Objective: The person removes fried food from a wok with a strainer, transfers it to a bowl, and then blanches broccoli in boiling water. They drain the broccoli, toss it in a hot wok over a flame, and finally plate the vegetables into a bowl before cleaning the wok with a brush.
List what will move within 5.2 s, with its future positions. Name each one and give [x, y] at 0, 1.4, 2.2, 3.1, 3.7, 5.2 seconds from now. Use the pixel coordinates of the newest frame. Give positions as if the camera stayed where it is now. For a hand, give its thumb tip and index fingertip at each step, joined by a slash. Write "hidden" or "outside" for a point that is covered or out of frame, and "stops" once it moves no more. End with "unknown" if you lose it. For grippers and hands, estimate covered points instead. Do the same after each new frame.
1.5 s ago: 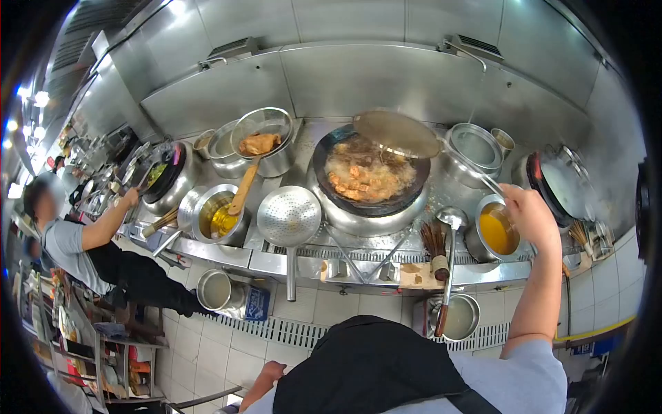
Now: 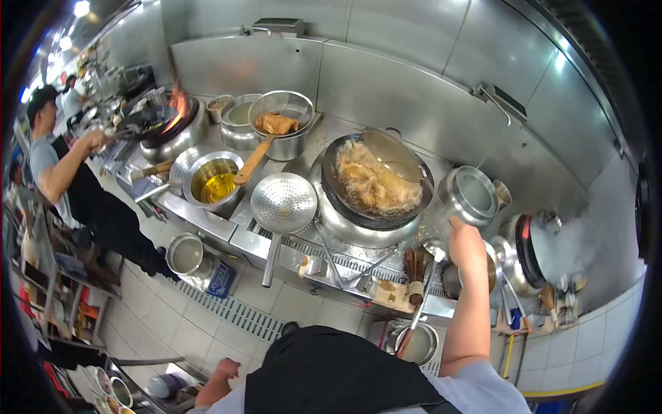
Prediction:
wire mesh skimmer with metal handle: [393, 155] [379, 174] [378, 171] [390, 179] [379, 172] [415, 187]
perforated steel skimmer: [283, 203] [283, 203] [283, 203] [287, 200] [289, 205] [325, 164]
heap of fried meat chunks: [374, 181] [351, 180] [355, 183] [367, 172] [371, 168] [335, 163]
left hand: [240, 369]/[237, 370] [246, 353]/[245, 350] [250, 331]/[248, 333] [277, 250]/[284, 258] [274, 284]/[275, 280] [303, 234]/[306, 235]
right hand: [457, 229]/[453, 217] [423, 246]/[421, 243] [444, 239]/[446, 240] [433, 232]/[430, 232] [414, 229]/[416, 231] [453, 228]/[452, 231]

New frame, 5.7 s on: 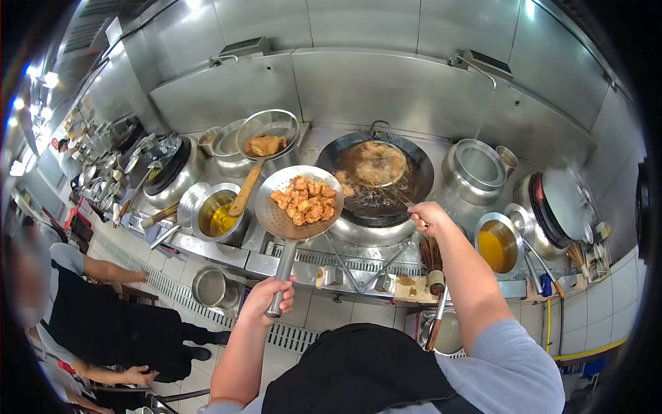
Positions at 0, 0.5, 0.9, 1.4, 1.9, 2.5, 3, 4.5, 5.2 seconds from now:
wire mesh skimmer with metal handle: [379, 165] [389, 166] [371, 183] [350, 159] [369, 158] [385, 140] [274, 86] [219, 69] [406, 159]
perforated steel skimmer: [300, 202] [293, 207] [291, 218] [278, 225] [245, 236] [143, 191] [130, 152] [147, 125] [281, 200]
heap of fried meat chunks: [305, 200] [299, 203] [298, 214] [291, 222] [268, 231] [163, 189] [143, 151] [153, 165] [153, 165]
small batch of fried meat chunks: [375, 166] [388, 168] [363, 184] [338, 159] [347, 162] [351, 140] [229, 95] hidden hidden
left hand: [286, 282]/[292, 279] [282, 284]/[287, 280] [282, 292]/[288, 288] [275, 296]/[281, 293] [255, 303]/[259, 300] [160, 235]/[163, 236] [146, 171]/[145, 172] [153, 176]/[164, 173] [273, 271]/[281, 269]
right hand: [409, 210]/[413, 212] [441, 212]/[447, 212] [425, 229]/[429, 226] [399, 210]/[398, 210] [430, 215]/[429, 214] [436, 201]/[433, 201] [316, 119]/[314, 124] [260, 81]/[260, 82] [453, 217]/[454, 213]

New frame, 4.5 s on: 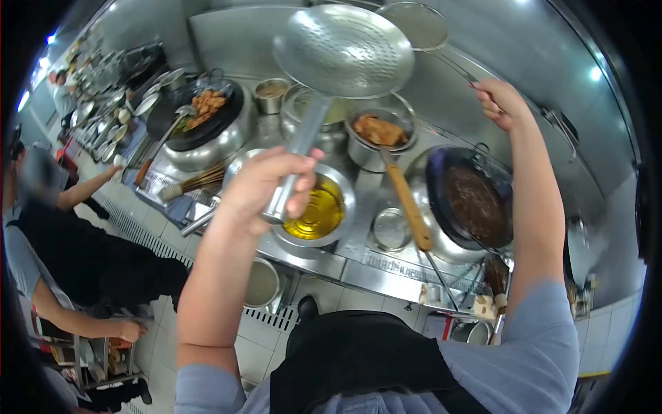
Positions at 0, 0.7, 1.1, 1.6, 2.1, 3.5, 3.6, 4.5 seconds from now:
wire mesh skimmer with metal handle: [414, 26] [524, 206] [501, 221] [534, 182] [546, 218] [525, 211] [518, 214] [525, 211]
perforated steel skimmer: [343, 52] [440, 218] [397, 230] [388, 226] [398, 223] stops
mesh strainer with wooden handle: [381, 120] [381, 120] [381, 120] [381, 120] [381, 120] [489, 190] [487, 188] [470, 130]
large piece of browned meat: [380, 130] [380, 130] [380, 130] [380, 130] [380, 130] [500, 211] stops
left hand: [305, 159]/[318, 155] [449, 311]/[447, 305] [408, 308]/[407, 306] [393, 295]/[392, 295] [381, 249]/[380, 253] [470, 248]/[468, 249] [469, 248]/[467, 247] [456, 200]/[454, 190]
right hand: [477, 85]/[477, 87] [539, 262]/[538, 257] [533, 275]/[530, 267] [538, 254]/[537, 247] [544, 273]/[541, 272] [523, 283]/[521, 280] [521, 281]/[519, 277] [544, 275]/[541, 269]

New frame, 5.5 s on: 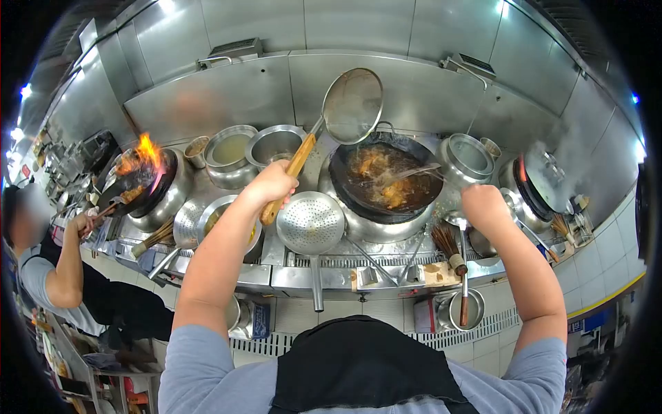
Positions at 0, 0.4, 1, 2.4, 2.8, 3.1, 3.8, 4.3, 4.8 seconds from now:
wire mesh skimmer with metal handle: [405, 176] [389, 144] [393, 161] [289, 131] [279, 140] stops
mesh strainer with wooden handle: [353, 106] [346, 95] [361, 105] [383, 191] stops
left hand: [297, 183]/[299, 173] [285, 174]/[288, 165] [290, 181]/[295, 171] [321, 297]/[309, 268] [317, 294]/[306, 279] [312, 262]/[308, 245] outside outside [444, 404]/[448, 398]
right hand: [473, 203]/[472, 203] [432, 181]/[432, 183] [461, 226]/[457, 213] [313, 185]/[312, 187] [282, 194]/[286, 190] [353, 281]/[348, 268] outside unknown

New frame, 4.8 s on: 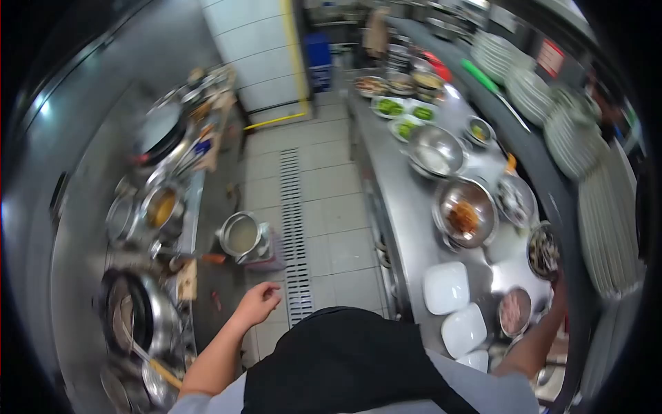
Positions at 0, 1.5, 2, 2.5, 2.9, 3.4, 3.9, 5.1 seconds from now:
small steel bowl: [544, 250] [70, 311] [82, 269] [249, 214] [434, 155] [517, 213] hidden hidden
steel ladle with wooden grip: [156, 182] [156, 182] [156, 182] [156, 182] [156, 182] [156, 182] [156, 182] [138, 136]
left hand: [279, 296]/[277, 289] [205, 408]/[208, 408] [186, 407]/[188, 407] [187, 345]/[189, 344] [244, 246]/[245, 246] [256, 207]/[256, 210] [228, 135]/[228, 136] [186, 122]/[189, 129]
right hand: [559, 270]/[556, 272] [74, 298]/[73, 297] [95, 244]/[95, 245] [292, 211]/[290, 212] [460, 177]/[458, 179] [529, 224]/[529, 225] [442, 82]/[446, 80] [182, 105]/[183, 104]

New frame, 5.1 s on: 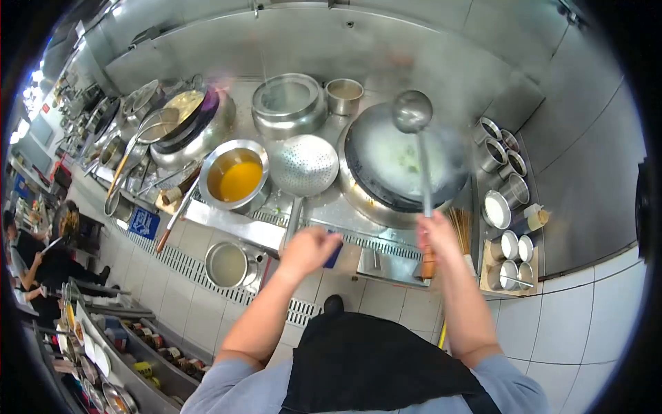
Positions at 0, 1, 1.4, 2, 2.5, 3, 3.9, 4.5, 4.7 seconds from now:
steel ladle with wooden grip: [412, 111] [410, 148] [410, 159] [418, 171] [450, 92] [409, 156] [465, 117] [461, 145] [453, 134]
perforated steel skimmer: [304, 166] [304, 166] [304, 166] [304, 166] [304, 166] [304, 166] [304, 166] [302, 160] [317, 119]
left hand: [337, 237]/[324, 242] [295, 252]/[280, 238] [284, 247]/[270, 235] [282, 254]/[270, 242] [284, 257]/[273, 246] [277, 257]/[268, 246] [290, 243]/[296, 250] [302, 252]/[299, 247] [307, 221]/[297, 208]
right hand: [418, 217]/[421, 221] [456, 228]/[458, 221] [467, 258]/[468, 252] [475, 269]/[473, 257] [481, 242]/[487, 219] [466, 249]/[466, 228] [486, 252]/[491, 230] [487, 247]/[487, 231] [489, 227]/[487, 212]

